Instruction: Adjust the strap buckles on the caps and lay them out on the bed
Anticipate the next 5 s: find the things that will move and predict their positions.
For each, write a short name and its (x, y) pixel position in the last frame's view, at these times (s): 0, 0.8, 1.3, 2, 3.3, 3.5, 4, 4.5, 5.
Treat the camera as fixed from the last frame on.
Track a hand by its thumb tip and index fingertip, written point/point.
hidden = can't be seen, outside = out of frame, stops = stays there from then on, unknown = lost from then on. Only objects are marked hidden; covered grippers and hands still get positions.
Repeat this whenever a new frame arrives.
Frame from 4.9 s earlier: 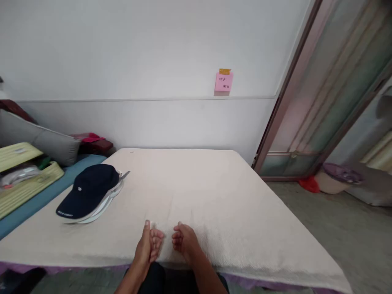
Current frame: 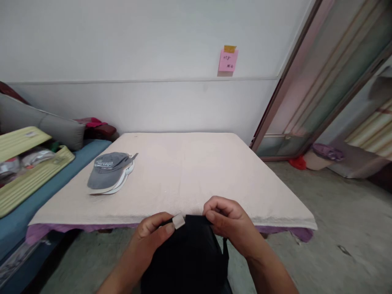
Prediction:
navy baseball cap: (185, 255) (193, 244) (198, 243) (198, 233) (198, 234) (198, 237) (195, 234) (190, 225) (190, 222)
left hand: (176, 221)/(177, 219) (181, 222)/(180, 224) (183, 221)/(182, 222) (184, 222)/(182, 224) (186, 227)/(184, 234) (185, 226)/(183, 234) (183, 225)/(182, 230) (184, 221)/(181, 226) (186, 224)/(185, 225)
right hand: (206, 211)/(207, 219) (200, 216)/(203, 221) (199, 218)/(199, 226) (196, 215)/(201, 224) (194, 229)/(201, 235) (193, 229)/(197, 235) (191, 226)/(196, 232) (188, 222)/(190, 226) (191, 218)/(182, 215)

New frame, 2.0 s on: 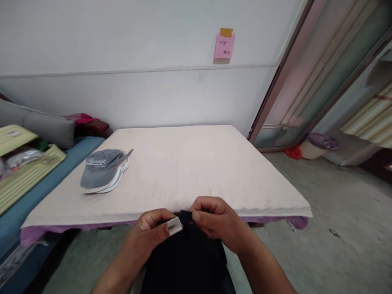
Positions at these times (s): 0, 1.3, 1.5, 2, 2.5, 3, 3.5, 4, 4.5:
left hand: (179, 222)/(177, 223) (180, 229)/(179, 234) (179, 227)/(178, 234) (178, 226)/(177, 230) (178, 222)/(176, 226) (180, 224)/(180, 225) (175, 220)/(167, 221) (179, 224)/(177, 229) (170, 216)/(167, 226)
right hand: (191, 214)/(197, 224) (189, 230)/(197, 235) (188, 230)/(192, 236) (186, 227)/(191, 233) (183, 223)/(185, 226) (185, 219)/(176, 215) (184, 216)/(175, 210) (186, 220)/(175, 214) (190, 217)/(194, 224)

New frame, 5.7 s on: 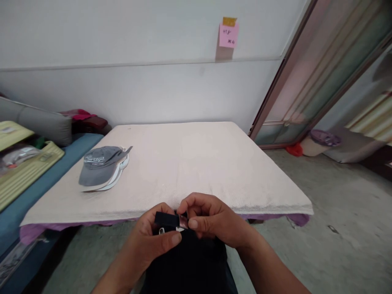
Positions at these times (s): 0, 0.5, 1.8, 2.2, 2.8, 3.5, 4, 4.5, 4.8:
navy baseball cap: (186, 258) (186, 260) (187, 260) (187, 261) (186, 261) (186, 257) (187, 258) (187, 250) (184, 235)
left hand: (184, 231)/(173, 226) (182, 230)/(176, 221) (180, 222)/(171, 232) (180, 222)/(170, 233) (179, 220)/(166, 231) (181, 226)/(176, 212) (179, 217)/(177, 227) (176, 213)/(172, 219) (158, 196)/(161, 195)
right hand: (188, 223)/(180, 212) (188, 223)/(180, 212) (185, 229)/(178, 215) (182, 231)/(182, 222) (181, 232)/(176, 221) (185, 222)/(188, 222) (186, 226)/(190, 225) (190, 213)/(189, 217) (207, 202)/(204, 206)

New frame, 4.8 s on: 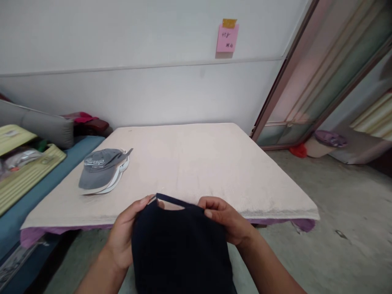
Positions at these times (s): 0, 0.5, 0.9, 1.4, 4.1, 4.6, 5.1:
navy baseball cap: (181, 245) (186, 227) (187, 208) (208, 173) (236, 144) stops
gray baseball cap with white lettering: (101, 168) (101, 168) (101, 168) (101, 168) (108, 166) (173, 200) (159, 218)
left hand: (155, 203)/(158, 202) (165, 211)/(167, 208) (163, 190)/(167, 182) (182, 176)/(185, 177) (105, 184)/(102, 181) unknown
right hand: (205, 210)/(203, 213) (213, 184)/(207, 189) (235, 227)/(223, 218) (236, 184)/(232, 177) unknown

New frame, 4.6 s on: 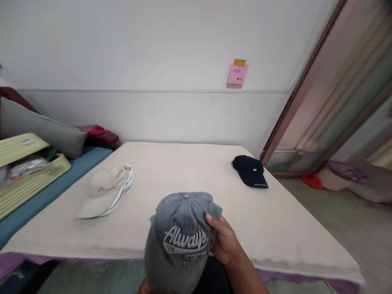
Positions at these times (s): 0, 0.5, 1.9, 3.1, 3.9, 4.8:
gray baseball cap with white lettering: (182, 238) (166, 268) outside outside outside outside
right hand: (207, 215)/(198, 207) (213, 291)/(196, 254) (201, 261)/(200, 267) (186, 268)/(193, 280) (195, 264)/(195, 267) (189, 263)/(191, 273)

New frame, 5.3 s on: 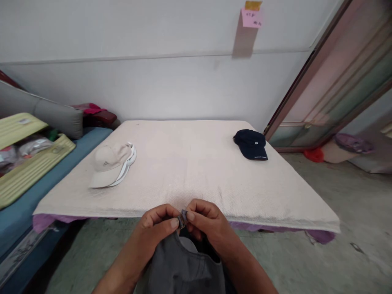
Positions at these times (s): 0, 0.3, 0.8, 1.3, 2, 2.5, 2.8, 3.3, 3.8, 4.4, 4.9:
gray baseball cap with white lettering: (185, 265) (184, 265) (187, 270) (187, 272) (189, 273) (190, 277) (189, 279) (187, 277) (191, 274) (192, 278) (192, 278)
left hand: (180, 219)/(180, 222) (179, 218)/(179, 220) (185, 233)/(184, 234) (181, 237)/(180, 236) (183, 234)/(176, 239) (188, 236)/(181, 240) (189, 238)/(187, 239) (188, 235)/(186, 236) (188, 233)/(188, 232) (186, 235)/(190, 231) (189, 237)/(190, 238)
right hand: (185, 211)/(190, 221) (184, 218)/(189, 227) (189, 240)/(181, 226) (187, 233)/(186, 230) (188, 226)/(189, 225) (192, 232)/(191, 235) (192, 232)/(191, 237) (191, 232)/(189, 237) (196, 219)/(198, 218) (202, 217)/(203, 216) (203, 222)/(205, 218)

